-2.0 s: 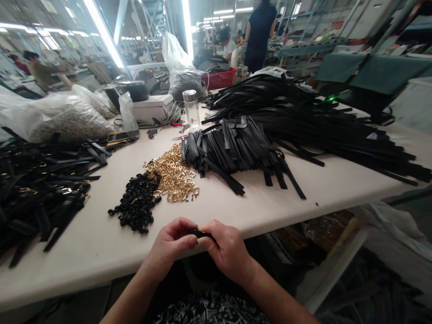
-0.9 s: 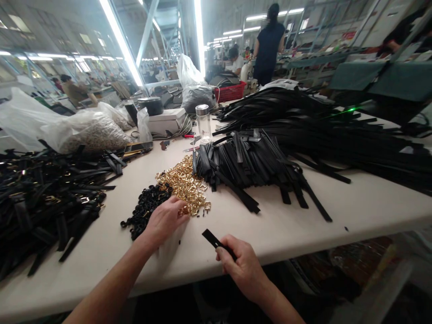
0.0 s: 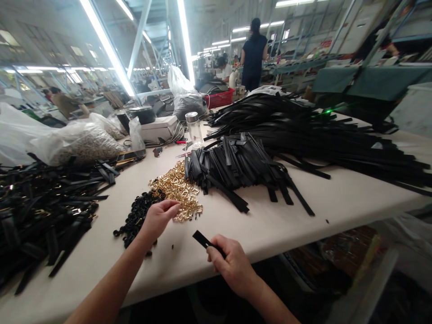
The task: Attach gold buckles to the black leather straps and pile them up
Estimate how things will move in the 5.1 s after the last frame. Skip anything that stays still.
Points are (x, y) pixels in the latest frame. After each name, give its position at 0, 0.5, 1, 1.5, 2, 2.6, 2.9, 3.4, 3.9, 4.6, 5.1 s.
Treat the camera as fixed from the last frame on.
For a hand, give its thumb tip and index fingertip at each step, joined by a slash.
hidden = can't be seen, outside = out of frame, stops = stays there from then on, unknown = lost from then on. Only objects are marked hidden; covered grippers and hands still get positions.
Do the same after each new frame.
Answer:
black leather strap: (211, 247) (200, 250) (210, 247) (203, 255) (209, 261) (202, 257) (203, 257) (209, 255) (209, 256) (204, 265) (200, 231)
gold buckle: (180, 204) (190, 228) (204, 240) (199, 251) (204, 255) (192, 247) (197, 252) (204, 252) (202, 253) (197, 264) (192, 242)
left hand: (182, 206)/(182, 207) (188, 232)/(187, 226) (197, 242)/(199, 236) (197, 249)/(193, 242) (200, 260)/(199, 253) (190, 245)/(189, 246) (196, 251)/(195, 248) (201, 251)/(201, 253) (200, 251)/(194, 251) (198, 274)/(199, 264) (193, 242)/(192, 247)
right hand: (208, 248)/(211, 260) (199, 245)/(194, 256) (205, 245)/(202, 256) (202, 259)/(202, 268) (198, 263)/(207, 274) (207, 263)/(213, 276) (205, 263)/(209, 275) (205, 256)/(203, 262) (202, 257)/(204, 265) (204, 270)/(208, 279) (202, 236)/(204, 240)

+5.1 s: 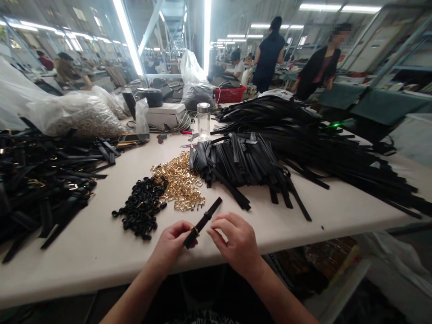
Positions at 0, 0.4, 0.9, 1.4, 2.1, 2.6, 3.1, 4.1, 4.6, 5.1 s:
black leather strap: (204, 221) (215, 213) (211, 204) (202, 204) (192, 213) (198, 212) (192, 221) (182, 232) (176, 240) (81, 139)
gold buckle: (196, 231) (209, 232) (214, 230) (208, 229) hidden hidden hidden (200, 239) (196, 239) hidden
small black keeper loop: hidden hidden (163, 205) (179, 209) (200, 230) (204, 234) (198, 227) hidden hidden hidden
left hand: (197, 232)/(195, 236) (209, 235)/(209, 237) (168, 207)/(168, 206) (180, 212)/(176, 215) (200, 235)/(199, 229) (204, 239)/(208, 236) (194, 219)/(196, 220) (199, 241)/(199, 234) (196, 244)/(196, 241) (91, 145)/(96, 154)
right hand: (208, 227)/(209, 230) (206, 235)/(202, 227) (211, 231)/(206, 234) (204, 229)/(203, 236) (202, 239)/(202, 246) (204, 239)/(198, 236) (204, 238)/(203, 250) (198, 247)/(198, 250) unknown

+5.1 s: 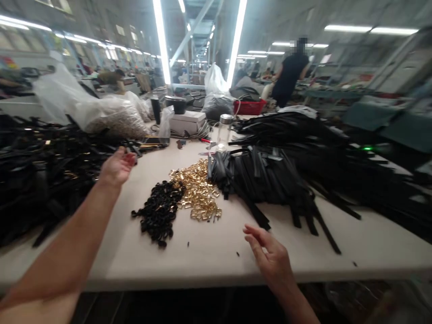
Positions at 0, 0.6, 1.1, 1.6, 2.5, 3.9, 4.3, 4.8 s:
black leather strap: (254, 209) (251, 205) (240, 257) (244, 274) (251, 291) (247, 279) (243, 278) (257, 271)
left hand: (127, 148)/(131, 156) (196, 235)/(193, 224) (211, 237)/(204, 228) (225, 259)/(216, 256) (241, 282)/(236, 285) (222, 275)/(220, 283) (231, 267)/(224, 279) (200, 236)/(197, 243)
right hand: (252, 238)/(248, 229) (255, 214)/(255, 209) (252, 269)/(248, 262) (237, 277)/(233, 268) (244, 300)/(240, 278) (243, 278)/(240, 281) (239, 279)/(235, 269) (250, 265)/(245, 267)

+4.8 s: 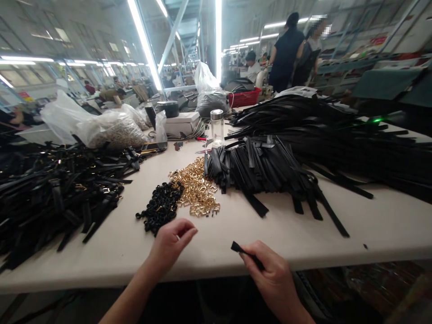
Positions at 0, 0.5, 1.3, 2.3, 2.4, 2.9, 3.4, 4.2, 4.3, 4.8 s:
black leather strap: (248, 256) (249, 251) (226, 252) (223, 264) (222, 263) (229, 258) (230, 257) (239, 245) (234, 246) (238, 243)
small black keeper loop: hidden (175, 209) (219, 247) hidden hidden hidden hidden hidden hidden hidden
gold buckle: hidden hidden hidden hidden hidden (179, 208) (178, 204) (211, 227) (215, 226) (223, 228)
left hand: (195, 229)/(193, 236) (177, 212)/(176, 216) (219, 247)/(215, 240) (221, 268)/(216, 265) (217, 264)/(215, 266) (179, 211)/(180, 211) (174, 206)/(177, 207) (212, 230)/(210, 215) (217, 231)/(212, 217) (226, 235)/(221, 224)
right hand: (244, 251)/(239, 254) (245, 247)/(240, 249) (231, 254)/(225, 255) (222, 266)/(215, 255) (219, 266)/(216, 269) (229, 256)/(230, 266) (229, 256)/(229, 265) (236, 242)/(233, 246) (230, 246)/(229, 246) (230, 240)/(228, 240)

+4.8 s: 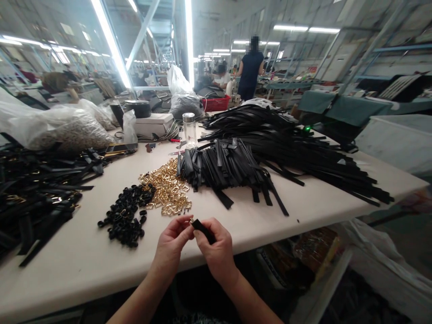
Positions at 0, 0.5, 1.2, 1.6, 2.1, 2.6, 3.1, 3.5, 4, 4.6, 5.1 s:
black leather strap: (205, 231) (206, 231) (200, 249) (194, 247) (198, 229) (194, 228) (194, 238) (195, 247) (195, 250) (190, 243) (196, 239)
gold buckle: (192, 221) (192, 233) (192, 227) (190, 226) (191, 225) (192, 222) (190, 226) (187, 233) stops
left hand: (194, 226)/(191, 218) (193, 231)/(195, 227) (188, 226)/(187, 225) (187, 223)/(185, 224) (187, 228)/(186, 217) (186, 221)/(182, 213) (184, 231)/(189, 228) (179, 235)/(183, 240) (182, 239)/(179, 241) (182, 235)/(176, 229) (181, 231)/(179, 229)
right hand: (197, 230)/(196, 230) (195, 229)/(196, 234) (198, 235)/(190, 247) (194, 233)/(186, 247) (199, 225)/(191, 236) (196, 226)/(192, 235) (191, 228)/(191, 241) (191, 234)/(188, 247) (189, 235)/(188, 248) (191, 232)/(187, 246) (193, 235)/(187, 241)

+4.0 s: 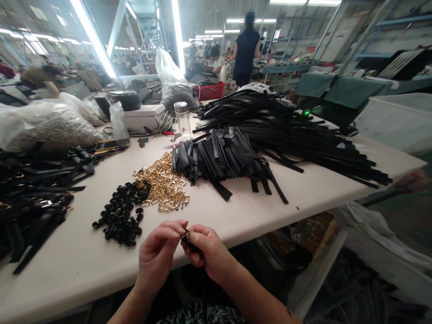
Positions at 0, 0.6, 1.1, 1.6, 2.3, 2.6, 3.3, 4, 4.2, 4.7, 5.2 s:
black leather strap: (194, 247) (187, 241) (194, 235) (196, 234) (196, 234) (195, 236) (196, 238) (189, 240) (191, 239) (201, 246) (189, 250)
gold buckle: (186, 233) (184, 233) (186, 233) (186, 231) (192, 232) (182, 230) (194, 234) (184, 235) (186, 237) (194, 241) (183, 248)
left hand: (179, 237)/(176, 240) (178, 234)/(172, 227) (177, 229)/(175, 227) (181, 232)/(176, 224) (186, 236)/(186, 232) (179, 233)/(176, 231) (188, 238)/(190, 240) (183, 232)/(180, 234) (185, 234)/(182, 236) (183, 248)/(196, 241) (186, 254)/(187, 250)
right hand: (186, 232)/(186, 244) (188, 229)/(185, 243) (190, 232)/(185, 238) (192, 230)/(188, 239) (192, 233)/(188, 241) (199, 240)/(198, 246) (191, 240)/(197, 249) (189, 242)/(190, 251) (186, 242)/(181, 250) (192, 245)/(201, 257) (185, 249)/(200, 254)

